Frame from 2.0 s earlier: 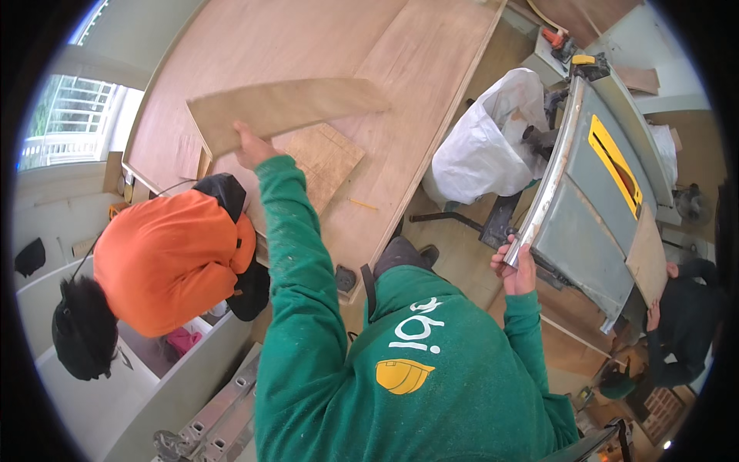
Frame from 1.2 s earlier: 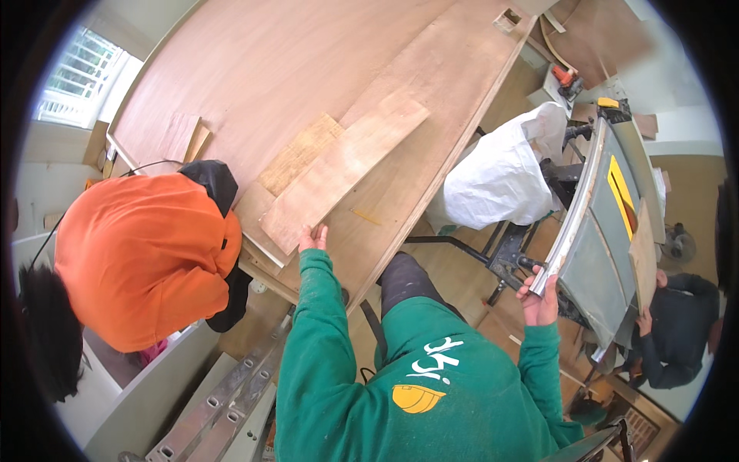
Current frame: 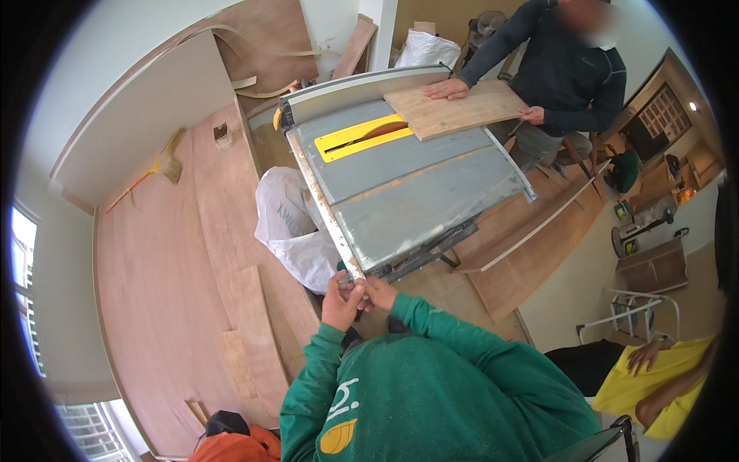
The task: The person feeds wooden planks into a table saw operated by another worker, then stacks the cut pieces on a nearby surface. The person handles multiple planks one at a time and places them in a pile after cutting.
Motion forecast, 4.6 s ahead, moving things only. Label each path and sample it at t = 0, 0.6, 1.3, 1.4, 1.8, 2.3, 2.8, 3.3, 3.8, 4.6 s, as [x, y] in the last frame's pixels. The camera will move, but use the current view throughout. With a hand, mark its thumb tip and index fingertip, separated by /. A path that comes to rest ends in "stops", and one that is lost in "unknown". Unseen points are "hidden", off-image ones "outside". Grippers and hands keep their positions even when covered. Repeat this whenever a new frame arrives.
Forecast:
left hand: [357, 288]/[344, 273] [364, 292]/[347, 273] [367, 299]/[346, 273] [368, 299]/[346, 273] [367, 299]/[346, 272] [368, 300]/[347, 273] [366, 297]/[345, 271] [468, 423]/[478, 419] outside outside
right hand: [357, 279]/[356, 287] [360, 278]/[358, 289] [362, 278]/[353, 283] [362, 278]/[352, 284] [364, 279]/[354, 284] [364, 278]/[354, 285] [362, 276]/[353, 283] [357, 276]/[354, 288] [365, 267]/[357, 277] [366, 264]/[358, 275]

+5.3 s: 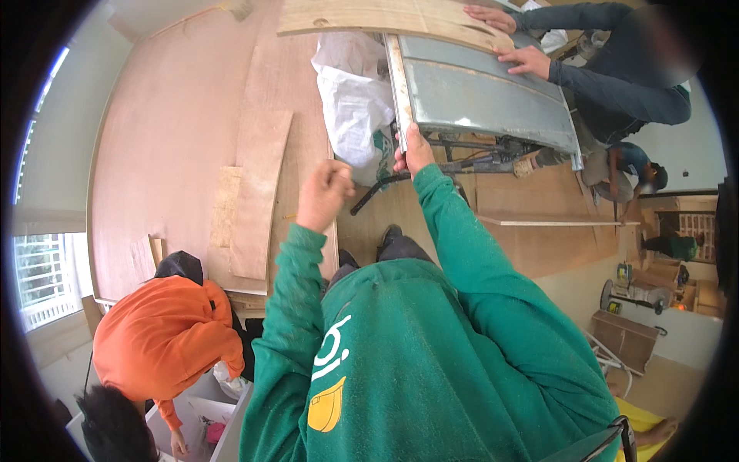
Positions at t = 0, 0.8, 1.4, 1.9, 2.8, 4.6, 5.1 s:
long pale plywood plank: [393, 9] [393, 9] [393, 9] [393, 9] [393, 9] outside outside
narrow knotted plywood strip: [393, 29] [393, 29] [393, 29] [399, 3] [432, 140] [435, 178] [442, 168]
left hand: [347, 170]/[349, 171] [313, 198]/[314, 199] [304, 62]/[306, 79] [349, 51]/[350, 57] [310, 24]/[312, 41] [314, 11]/[314, 13] [314, 10]/[315, 12]
right hand: [415, 124]/[397, 142] [414, 127]/[396, 144] [412, 134]/[397, 148] [413, 137]/[400, 154] [532, 146]/[495, 143] [487, 173]/[470, 167] [474, 175]/[462, 171]

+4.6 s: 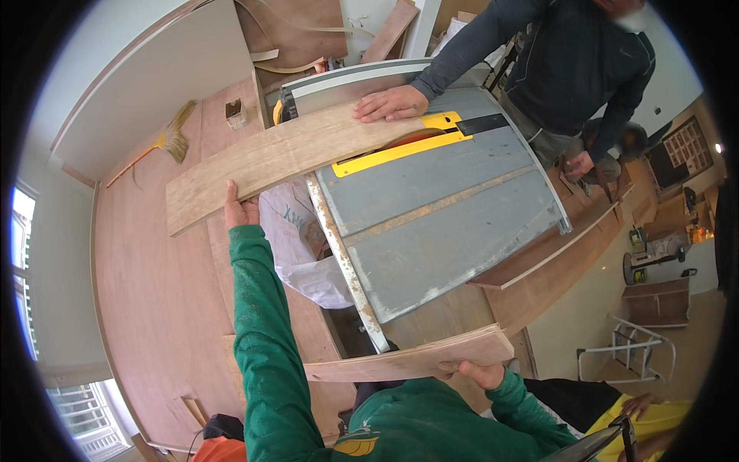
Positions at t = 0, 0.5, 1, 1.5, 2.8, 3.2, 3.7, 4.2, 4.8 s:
long pale plywood plank: [294, 150] [291, 147] [260, 139] [183, 174] [260, 351] [277, 343] [270, 349] stops
narrow knotted plywood strip: [416, 362] [422, 345] [414, 362] [409, 368] [357, 355] [349, 356] [299, 382] [400, 376] [434, 365]
left hand: [229, 181]/[232, 176] [229, 179]/[233, 175] [206, 161]/[212, 155] [114, 213]/[120, 204] [268, 380]/[272, 370] [288, 376]/[294, 369] [267, 342]/[297, 323] [320, 358]/[338, 352] [401, 374]/[393, 367]
right hand: [461, 368]/[447, 349] [451, 358]/[441, 344] [462, 363]/[450, 347] [454, 369]/[446, 351] [401, 349]/[401, 326] [371, 360]/[383, 326] [330, 421]/[319, 382] [418, 409]/[411, 377] [447, 367]/[444, 353]

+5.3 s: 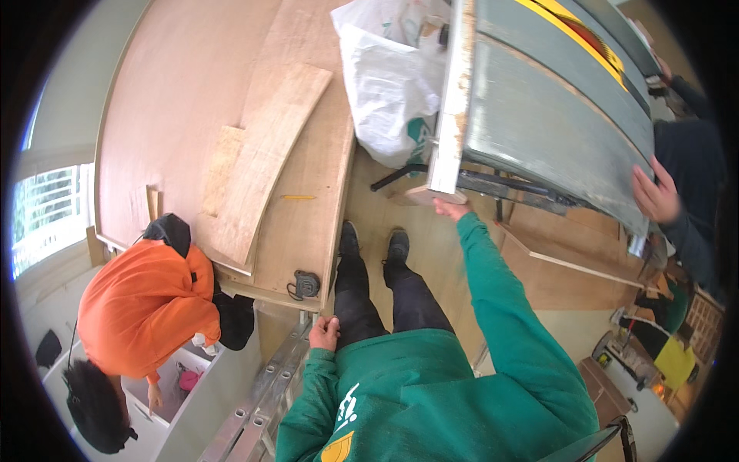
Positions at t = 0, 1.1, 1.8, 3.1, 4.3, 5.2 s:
long pale plywood plank: [240, 103] [240, 103] hidden [297, 135] [313, 162] hidden
long pale plywood plank: [264, 159] [246, 158] [216, 179] [263, 166] [335, 410] [335, 410]
wide yellowish plywood board: [224, 170] [224, 170] [224, 170] [224, 170] [218, 181] [114, 170]
small white-edged board: [211, 243] [211, 243] [211, 243] [221, 238] [226, 239] [236, 215]
left hand: [335, 318]/[336, 318] [243, 222]/[227, 223] [267, 226]/[284, 228] [250, 246]/[231, 268] [255, 250]/[246, 261] [269, 227]/[245, 232]
right hand: [434, 201]/[437, 194] [266, 197]/[276, 199] [320, 179]/[329, 177] [348, 186]/[361, 179] [278, 127]/[287, 121] [235, 75]/[256, 79]

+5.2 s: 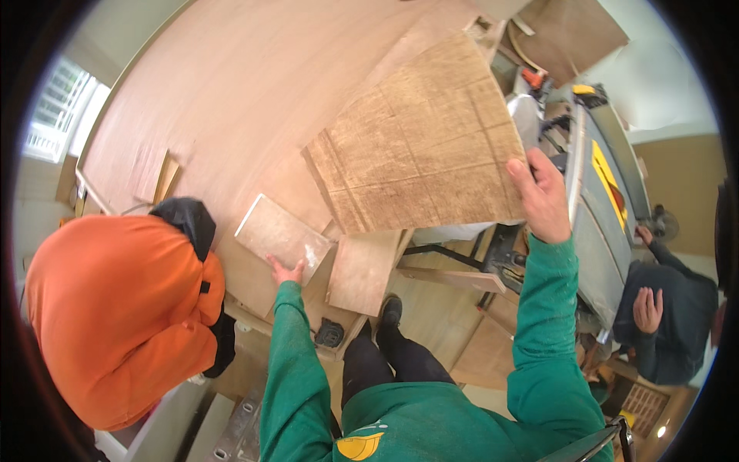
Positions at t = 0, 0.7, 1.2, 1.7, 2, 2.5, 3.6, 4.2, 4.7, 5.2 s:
wide yellowish plywood board: [416, 150] [593, 287] [625, 313] [688, 240] stops
small white-edged board: [283, 239] [479, 367] stops
left hand: [301, 262]/[267, 256] [469, 227]/[454, 236] [535, 224]/[530, 219] [378, 330]/[369, 331] [346, 325]/[338, 329] [353, 283]/[348, 285] [515, 264]/[504, 248] [497, 288]/[492, 280] [492, 290]/[487, 284] [484, 286]/[479, 281]
right hand: [510, 162]/[507, 171] [597, 325]/[589, 324] [604, 359]/[598, 345] [499, 352]/[481, 355] [495, 333]/[482, 337] [466, 344]/[455, 349] [556, 291]/[577, 282] [549, 292]/[576, 280] stops

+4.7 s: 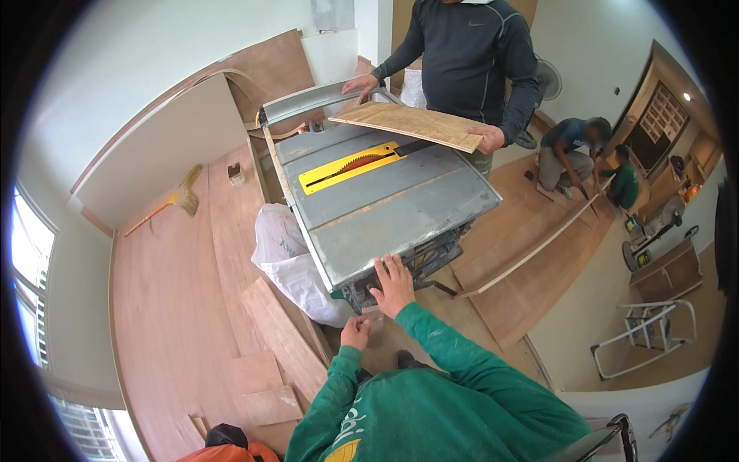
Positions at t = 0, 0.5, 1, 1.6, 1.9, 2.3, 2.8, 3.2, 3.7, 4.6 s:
left hand: [366, 322]/[364, 320] [363, 324]/[360, 324] [362, 325]/[361, 325] [363, 328]/[361, 328] [364, 328]/[362, 328] [363, 329]/[362, 328] [354, 321]/[354, 321] [336, 307]/[339, 308] [332, 287]/[327, 288] [338, 309]/[340, 310]

